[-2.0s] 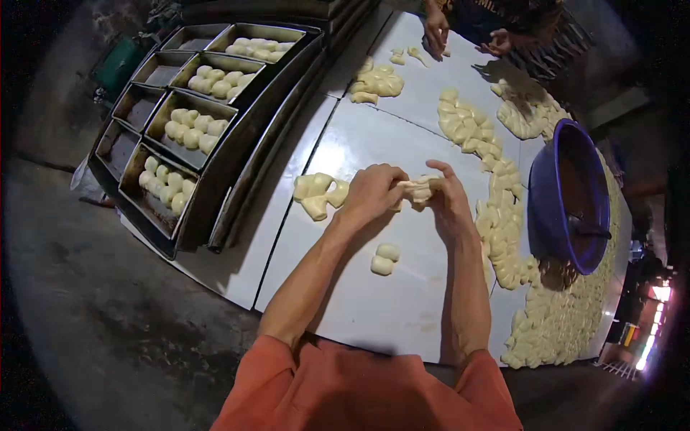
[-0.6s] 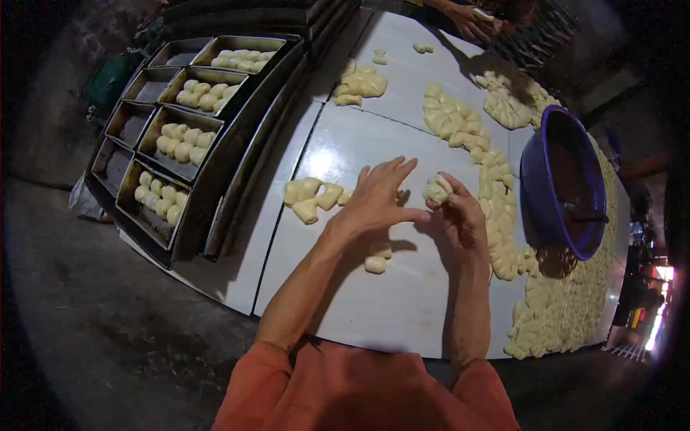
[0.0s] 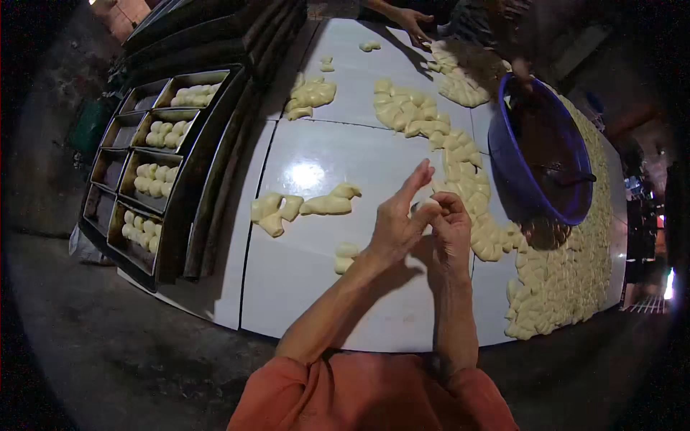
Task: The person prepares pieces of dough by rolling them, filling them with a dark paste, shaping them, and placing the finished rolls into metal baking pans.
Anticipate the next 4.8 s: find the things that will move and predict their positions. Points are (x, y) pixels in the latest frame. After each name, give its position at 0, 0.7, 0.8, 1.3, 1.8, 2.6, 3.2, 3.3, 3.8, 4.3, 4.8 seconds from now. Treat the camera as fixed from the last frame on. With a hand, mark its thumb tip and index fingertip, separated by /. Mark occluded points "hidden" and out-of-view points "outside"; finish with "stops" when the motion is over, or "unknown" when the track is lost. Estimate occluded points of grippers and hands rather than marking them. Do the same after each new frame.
pale dough piece: (428, 205) (532, 177) (528, 178) (500, 188) (381, 215) (371, 224) (367, 250) (371, 255) (361, 274) stops
pale dough piece: (345, 192) (345, 192) (345, 192) (345, 192) (345, 192) (345, 192) (345, 192) (345, 192) (345, 192) (345, 192) (364, 199)
left hand: (441, 208)/(419, 159) (455, 230)/(451, 214) (453, 233)/(449, 219) (464, 209)/(469, 209) (366, 208)/(374, 203) (368, 221)/(373, 214) (367, 240)/(369, 231) (357, 252)/(353, 225) (353, 286)/(350, 266) (345, 204)/(325, 180) (357, 209)/(356, 196)
right hand: (428, 212)/(437, 198) (530, 171)/(530, 172) (517, 182)/(518, 182) (516, 170)/(508, 170) (380, 229)/(389, 198) (374, 232)/(381, 217) (377, 259)/(380, 246) (383, 257)/(383, 248) (361, 286)/(366, 270) (346, 194)/(346, 177) (362, 194)/(361, 193)

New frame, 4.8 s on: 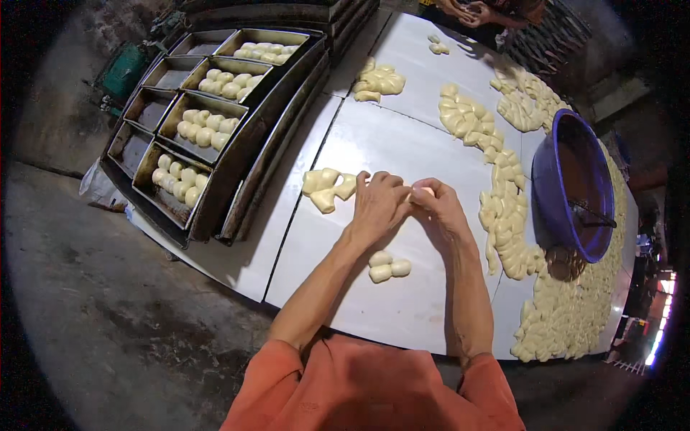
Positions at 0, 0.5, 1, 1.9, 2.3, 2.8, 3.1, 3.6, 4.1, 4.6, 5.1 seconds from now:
pale dough piece: (416, 194) (462, 207) (468, 231) (542, 212) (565, 205) (435, 217) (421, 219) (416, 219) (405, 248) (399, 258) (399, 255)
pale dough piece: (392, 195) (392, 195) (392, 195) (392, 195) (392, 195) (392, 195) (392, 195) (392, 195) (392, 195) (392, 195) (425, 204)
left hand: (408, 202)/(408, 189) (443, 209)/(435, 191) (467, 216)/(459, 190) (468, 245)/(464, 232) (491, 239)/(490, 234) (416, 211)/(419, 206) (419, 211)/(420, 206) (409, 219)/(414, 212) (401, 236)/(403, 228) (385, 270)/(388, 254) (385, 201)/(385, 167)
right hand: (417, 188)/(414, 188) (455, 209)/(461, 197) (453, 230)/(463, 221) (543, 206)/(543, 204) (574, 190)/(571, 190) (431, 233)/(448, 202) (417, 221)/(415, 216) (415, 223)/(413, 216) (409, 246)/(415, 229) (415, 254)/(406, 249) (390, 197)/(390, 177)

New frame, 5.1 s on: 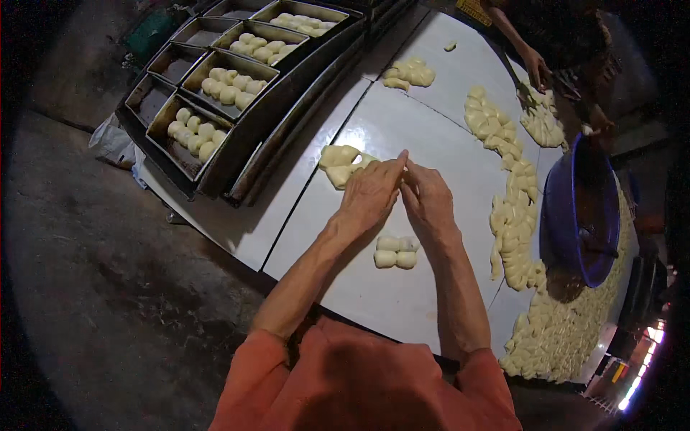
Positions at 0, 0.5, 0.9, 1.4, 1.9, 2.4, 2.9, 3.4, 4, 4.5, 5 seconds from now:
pale dough piece: (440, 197) (473, 213) (461, 218) (496, 241) (562, 223) (563, 227) (444, 209) (426, 220) (439, 229) (433, 254) (426, 258)
left hand: (400, 188)/(404, 154) (414, 192)/(409, 168) (448, 216)/(445, 208) (509, 258)/(496, 201) (482, 256)/(478, 241) (505, 253)/(502, 243) (428, 204)/(430, 199) (426, 201)/(426, 200) (431, 223)/(439, 214) (407, 221)/(402, 203) (363, 191)/(358, 177)
right hand: (405, 185)/(407, 165) (469, 215)/(476, 199) (459, 213)/(458, 210) (510, 241)/(505, 229) (558, 224)/(557, 223) (579, 217)/(574, 211) (440, 225)/(460, 198) (438, 215)/(427, 210) (438, 216)/(440, 212) (444, 259)/(439, 251) (410, 202)/(411, 180)

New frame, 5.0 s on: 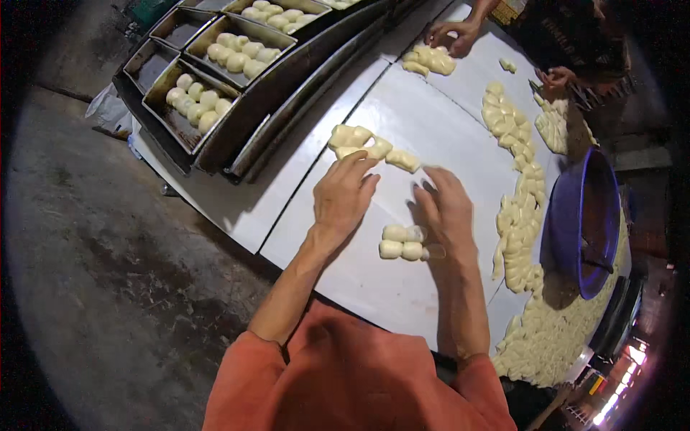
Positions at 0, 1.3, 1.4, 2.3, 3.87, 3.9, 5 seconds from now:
pale dough piece: (403, 161) (478, 215) (486, 221) (586, 227) (421, 206) (421, 208) (431, 239)
left hand: (376, 176)/(371, 161) (493, 236)/(476, 174) (500, 243)/(489, 184) (468, 234)/(465, 220) (421, 197)/(426, 191) (422, 200)/(428, 194) (414, 258)/(418, 221)
right hand: (423, 193)/(426, 170) (498, 207)/(488, 198) (517, 213)/(503, 202) (595, 215)/(591, 216) (423, 203)/(432, 194) (422, 204)/(434, 196) (442, 217)/(442, 207)

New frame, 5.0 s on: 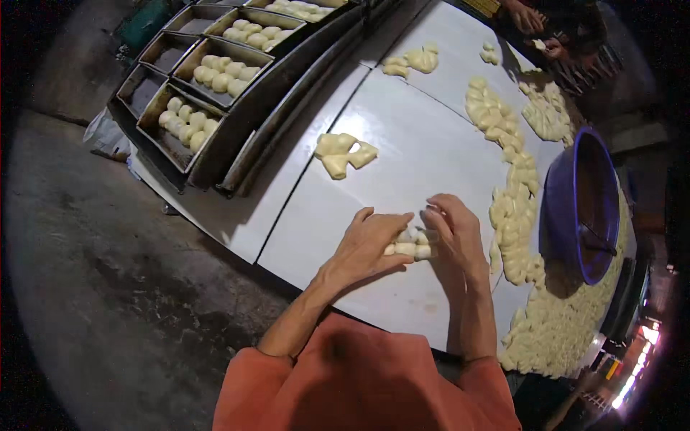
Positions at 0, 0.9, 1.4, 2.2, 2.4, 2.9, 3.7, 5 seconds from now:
pale dough piece: (362, 155) (431, 203) (444, 231) (539, 237) (588, 223) (570, 208) (429, 196) (424, 215)
left hand: (407, 257)/(408, 220) (398, 200)/(392, 179) (440, 231)/(441, 229) (505, 268)/(499, 209) (466, 245)/(465, 223) (447, 244)/(446, 234) (415, 189)/(421, 186) (430, 213)/(434, 206)
right hand: (432, 215)/(431, 205) (438, 204)/(432, 191) (447, 234)/(447, 216) (555, 241)/(553, 223) (597, 216)/(596, 213) (571, 199)/(567, 202) (428, 215)/(446, 178) (434, 197)/(433, 210)

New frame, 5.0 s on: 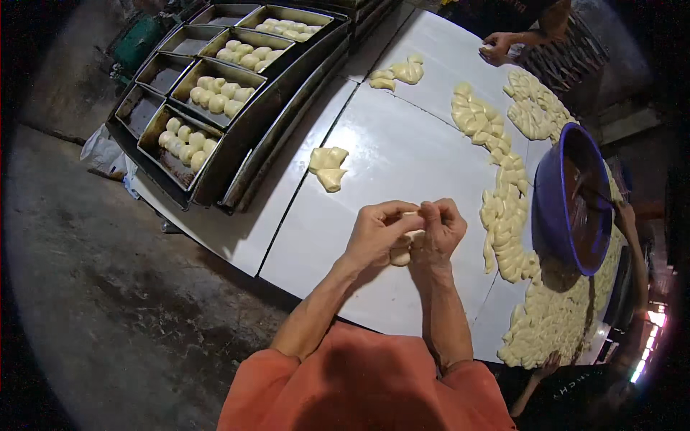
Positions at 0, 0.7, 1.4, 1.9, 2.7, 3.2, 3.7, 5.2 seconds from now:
pale dough piece: (416, 221) (441, 255) (441, 252) hidden hidden hidden hidden hidden
pale dough piece: (330, 180) (330, 180) (329, 174) (382, 190) (387, 199) (395, 194) (439, 215) (504, 215)
left hand: (421, 219)/(425, 212) (374, 216)/(372, 202) (314, 171)/(320, 154) (335, 175)/(341, 158) (385, 207)/(387, 195) (383, 188)/(374, 159) (436, 245)/(431, 213) (494, 215)/(498, 219)
right hand: (424, 203)/(424, 216) (445, 261)/(440, 250) (329, 182)/(337, 164) (400, 183)/(389, 182) (388, 203)/(389, 189) (389, 197)/(400, 177) (465, 195)/(458, 189) (518, 201)/(512, 195)

